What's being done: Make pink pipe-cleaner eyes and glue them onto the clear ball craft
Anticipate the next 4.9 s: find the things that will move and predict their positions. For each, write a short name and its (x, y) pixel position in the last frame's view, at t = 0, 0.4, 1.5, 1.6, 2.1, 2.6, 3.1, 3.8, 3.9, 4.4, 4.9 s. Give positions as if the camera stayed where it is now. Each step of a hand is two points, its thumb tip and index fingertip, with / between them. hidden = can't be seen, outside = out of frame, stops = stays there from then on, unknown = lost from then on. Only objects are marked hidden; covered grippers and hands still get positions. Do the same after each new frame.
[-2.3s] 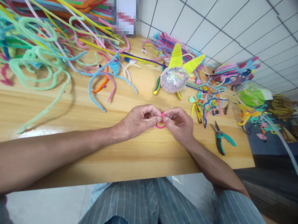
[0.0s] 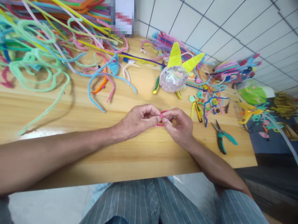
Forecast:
left hand: (163, 122)/(160, 119) (163, 122)/(160, 120) (162, 120)/(158, 119) (162, 120)/(159, 119) (163, 121)/(159, 120) (165, 114)/(159, 119) (167, 112)/(159, 121) stops

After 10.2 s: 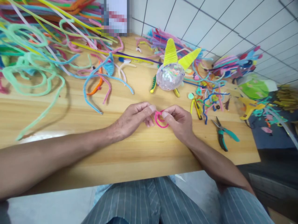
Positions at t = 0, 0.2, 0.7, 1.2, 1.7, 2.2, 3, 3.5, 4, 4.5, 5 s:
large pink pipe-cleaner loop: (160, 116) (161, 116) (164, 110) (163, 113) (164, 111) (167, 114) (167, 113) (163, 102) (164, 111) stops
left hand: (161, 108)/(155, 117) (162, 117)/(155, 119) (164, 109)/(152, 114) (163, 111)/(151, 117) (161, 108)/(151, 114) (165, 113)/(151, 117) (164, 111)/(154, 117) (160, 103)/(150, 107) (163, 109)/(153, 114) (164, 113)/(153, 118) (163, 116)/(154, 119)
right hand: (161, 113)/(162, 117) (160, 113)/(162, 118) (163, 112)/(162, 112) (164, 110)/(162, 112) (170, 103)/(169, 108) (168, 105)/(169, 111) (174, 102)/(168, 105) (192, 90)/(184, 94) (167, 111)/(164, 107) (168, 107)/(164, 105) (171, 105)/(166, 104)

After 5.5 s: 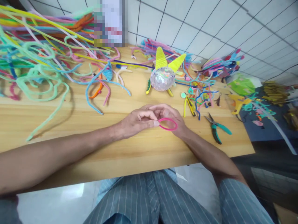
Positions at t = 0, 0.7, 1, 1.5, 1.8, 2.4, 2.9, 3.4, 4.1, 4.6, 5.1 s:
large pink pipe-cleaner loop: (168, 124) (160, 100) (165, 110) (162, 106) (159, 110) (164, 104) (165, 104) (159, 105) (172, 101) (181, 93) (162, 104)
left hand: (163, 123)/(155, 124) (157, 107)/(148, 111) (162, 117)/(153, 119) (163, 114)/(153, 105) (163, 107)/(153, 115) (140, 92)/(129, 104) unknown
right hand: (164, 108)/(153, 110) (180, 126)/(186, 125) (151, 119)/(157, 113) (159, 113)/(162, 116) (160, 116)/(162, 121) (166, 113)/(164, 116) (167, 110)/(166, 113) (161, 111)/(161, 115) (174, 110)/(164, 110) (185, 99)/(175, 106) (166, 109)/(164, 113)

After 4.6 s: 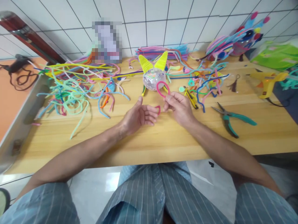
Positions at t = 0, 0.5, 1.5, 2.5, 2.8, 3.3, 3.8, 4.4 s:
large pink pipe-cleaner loop: (163, 89) (150, 103) (145, 111) (148, 118) (146, 117) (144, 116) stops
left hand: (143, 91)/(155, 111) (148, 97)/(143, 105) (153, 110)/(151, 113) (156, 119)/(154, 115) (154, 118)/(150, 118) (139, 94)/(134, 100) (61, 132)/(65, 126) (138, 106)/(130, 112)
right hand: (163, 94)/(164, 102) (152, 106)/(156, 111) (150, 111)/(154, 109) (152, 120)/(147, 103) (151, 121)/(145, 104) (152, 116)/(150, 100) (151, 118)/(149, 106) (150, 119)/(148, 107)

